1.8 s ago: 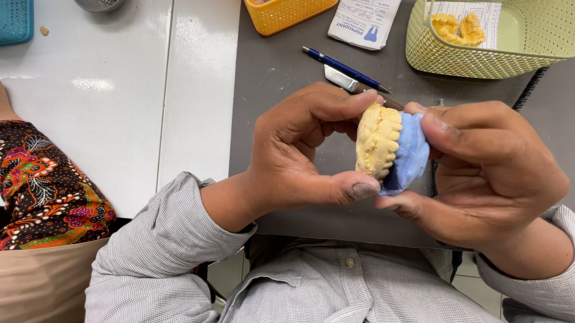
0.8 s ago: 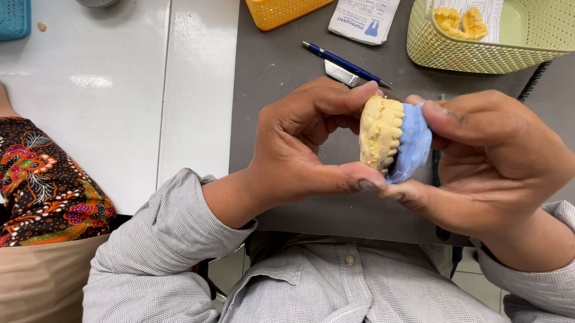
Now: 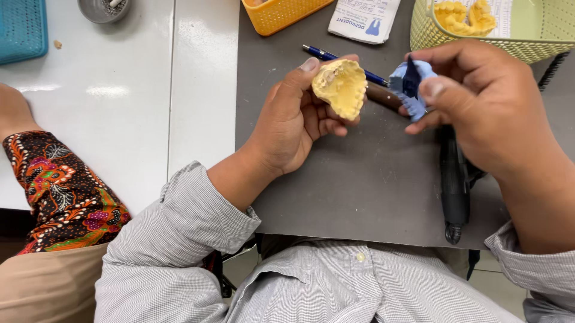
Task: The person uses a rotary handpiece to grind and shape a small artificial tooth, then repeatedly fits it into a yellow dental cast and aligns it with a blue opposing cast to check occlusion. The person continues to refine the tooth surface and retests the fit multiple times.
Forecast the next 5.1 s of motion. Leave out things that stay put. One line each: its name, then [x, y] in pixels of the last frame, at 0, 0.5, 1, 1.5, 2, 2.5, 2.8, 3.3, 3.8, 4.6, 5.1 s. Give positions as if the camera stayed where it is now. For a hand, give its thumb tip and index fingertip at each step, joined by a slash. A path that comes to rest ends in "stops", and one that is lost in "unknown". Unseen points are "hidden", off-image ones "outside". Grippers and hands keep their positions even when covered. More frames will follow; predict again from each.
yellow dental cast: [341, 88] [355, 130] [369, 139] [373, 138] [368, 139] [365, 134] [352, 115] [321, 132] stops
blue dental cast: [411, 87] [383, 96] stops
small artificial tooth: [329, 77] [349, 109] [374, 122] [377, 113] [373, 112] [375, 118] [398, 95] [404, 109] [386, 134] [382, 110] [379, 115]
left hand: [308, 60]/[356, 64] [326, 74]/[377, 122] [357, 94]/[383, 124] [364, 102]/[379, 123] [362, 99]/[381, 124] [357, 99]/[370, 130] [353, 77]/[357, 114] [345, 111]/[327, 84] [375, 137]/[382, 132] [375, 121]/[373, 116] [370, 124]/[367, 124]
right hand: [423, 86]/[412, 62] [388, 130]/[387, 81] [373, 133]/[384, 111] [374, 126]/[389, 110] [371, 122]/[385, 107] [372, 127]/[387, 116] [403, 99]/[417, 93] [404, 120]/[424, 103] [381, 146]/[406, 130] [484, 160]/[444, 145] [485, 154]/[442, 142]

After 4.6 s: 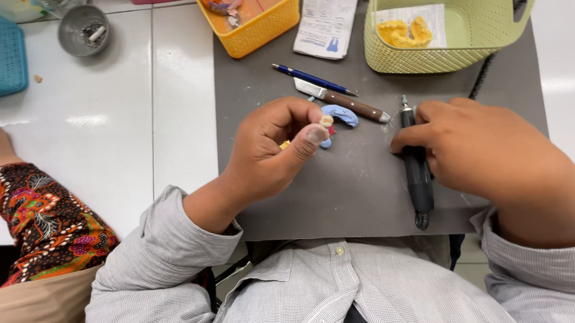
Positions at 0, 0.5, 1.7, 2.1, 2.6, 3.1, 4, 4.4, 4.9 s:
small artificial tooth: [327, 121] [325, 126] [331, 137] [334, 137] [341, 144] [341, 156] [340, 159] stops
black rotary handpiece: [416, 166] [416, 166] [416, 166] [517, 105] [474, 187] [452, 213] [432, 203] [432, 204] [437, 208]
left hand: [320, 132]/[321, 127] [317, 135]/[318, 135] [324, 145]/[322, 144] [324, 145]/[324, 146] [330, 152]/[334, 152] [329, 162]/[335, 167] [326, 163]/[334, 170] [325, 164]/[331, 174] [322, 162]/[330, 175]
right hand: [437, 155]/[402, 145] [439, 150]/[401, 142] [441, 121]/[399, 111] [440, 136]/[423, 117] [421, 193]/[419, 132] [417, 182]/[395, 194] [409, 199]/[408, 169] [405, 197]/[403, 172] [417, 197]/[406, 179]

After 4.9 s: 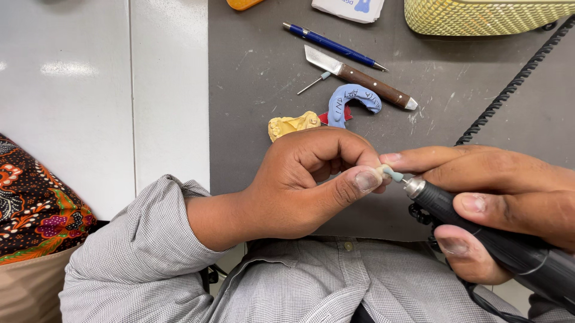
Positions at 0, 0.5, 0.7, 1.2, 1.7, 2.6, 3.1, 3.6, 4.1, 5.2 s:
small artificial tooth: [384, 171] [386, 173] [389, 176] [388, 177] [390, 179] [388, 182] stops
black rotary handpiece: [492, 233] [496, 237] [503, 237] [499, 238] [501, 240] [497, 241] stops
left hand: [365, 178]/[366, 186] [367, 176]/[369, 185] [370, 179]/[370, 185] [372, 181]/[369, 186] [375, 183]/[373, 191] stops
right hand: [473, 222]/[461, 193] [474, 198]/[441, 195] [475, 206]/[439, 202] [476, 202]/[440, 200] [450, 219]/[470, 192] [446, 230]/[463, 198] [439, 220]/[453, 190] [447, 226]/[459, 197] [445, 232]/[456, 201] [442, 229]/[453, 199]

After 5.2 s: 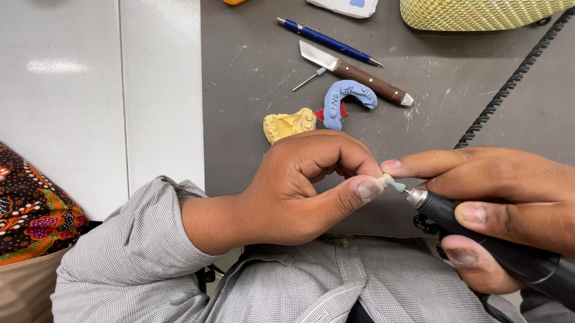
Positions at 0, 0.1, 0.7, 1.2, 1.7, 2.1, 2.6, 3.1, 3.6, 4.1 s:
small artificial tooth: [384, 180] [384, 179] [384, 180] [372, 176] [371, 179] [371, 182] [369, 184] [370, 183] [372, 182] [376, 184]
black rotary handpiece: [494, 243] [494, 243] [493, 244] [486, 249] [480, 257] [478, 258] [479, 262] [479, 263] [484, 257] [487, 257]
left hand: [373, 186]/[365, 192] [373, 186]/[365, 192] [371, 187]/[362, 193] [365, 196]/[354, 183] [366, 202]/[352, 188] [369, 205]/[354, 190] [368, 208]/[355, 192] [370, 207]/[357, 193] [364, 203]/[354, 189] [361, 198]/[359, 190]
right hand: [440, 227]/[453, 198] [446, 228]/[451, 199] [450, 209]/[421, 199] [470, 214]/[435, 203] [457, 219]/[434, 205] [454, 236]/[445, 214] [458, 228]/[423, 213] [455, 223]/[424, 208] [468, 232]/[434, 215] [448, 225]/[437, 202]

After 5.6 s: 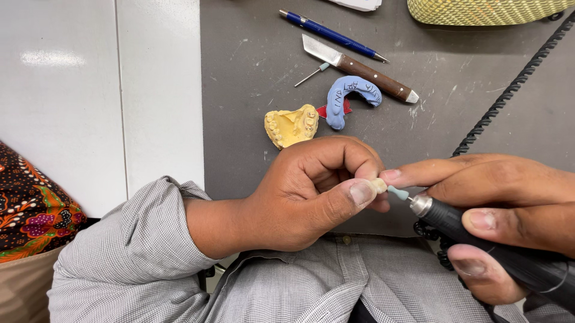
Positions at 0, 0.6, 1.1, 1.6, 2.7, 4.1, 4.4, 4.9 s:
right hand: [462, 213]/[448, 204] [454, 216]/[450, 204] [440, 220]/[441, 198] [443, 239]/[457, 211] [448, 239]/[455, 209] [463, 224]/[428, 211] [447, 233]/[439, 208] [444, 253]/[458, 214]

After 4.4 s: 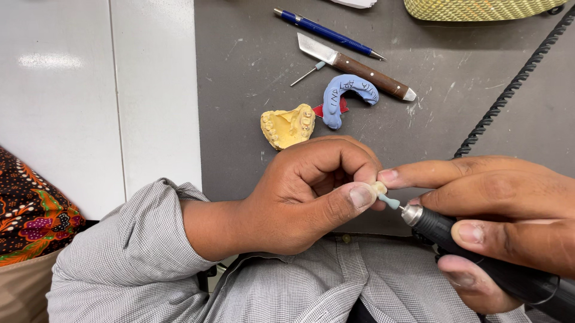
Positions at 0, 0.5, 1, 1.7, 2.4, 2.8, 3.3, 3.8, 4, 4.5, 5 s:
small artificial tooth: [379, 188] [379, 189] [376, 189] [377, 190] [379, 189] [378, 180] [376, 178] [373, 174] [372, 171] [379, 189] [378, 189]
black rotary handpiece: [491, 261] [491, 262] [486, 264] [487, 261] [495, 264] [507, 254] [498, 252] [484, 261] [479, 257] [496, 219] [491, 218]
left hand: [364, 190]/[363, 199] [363, 191]/[364, 201] [358, 190]/[361, 196] [361, 188]/[362, 202] [359, 189]/[360, 198] [361, 193]/[355, 192] [364, 192]/[365, 174] [360, 187]/[356, 172] [358, 185]/[358, 169] [369, 201]/[373, 164] [366, 201]/[363, 170]
right hand: [445, 235]/[436, 210] [442, 255]/[454, 217] [437, 257]/[449, 224] [439, 254]/[446, 221] [442, 248]/[452, 214] [456, 248]/[477, 209] [446, 239]/[459, 207] [420, 247]/[447, 210] [421, 250]/[443, 211] [465, 215]/[468, 177] [457, 214]/[460, 177]

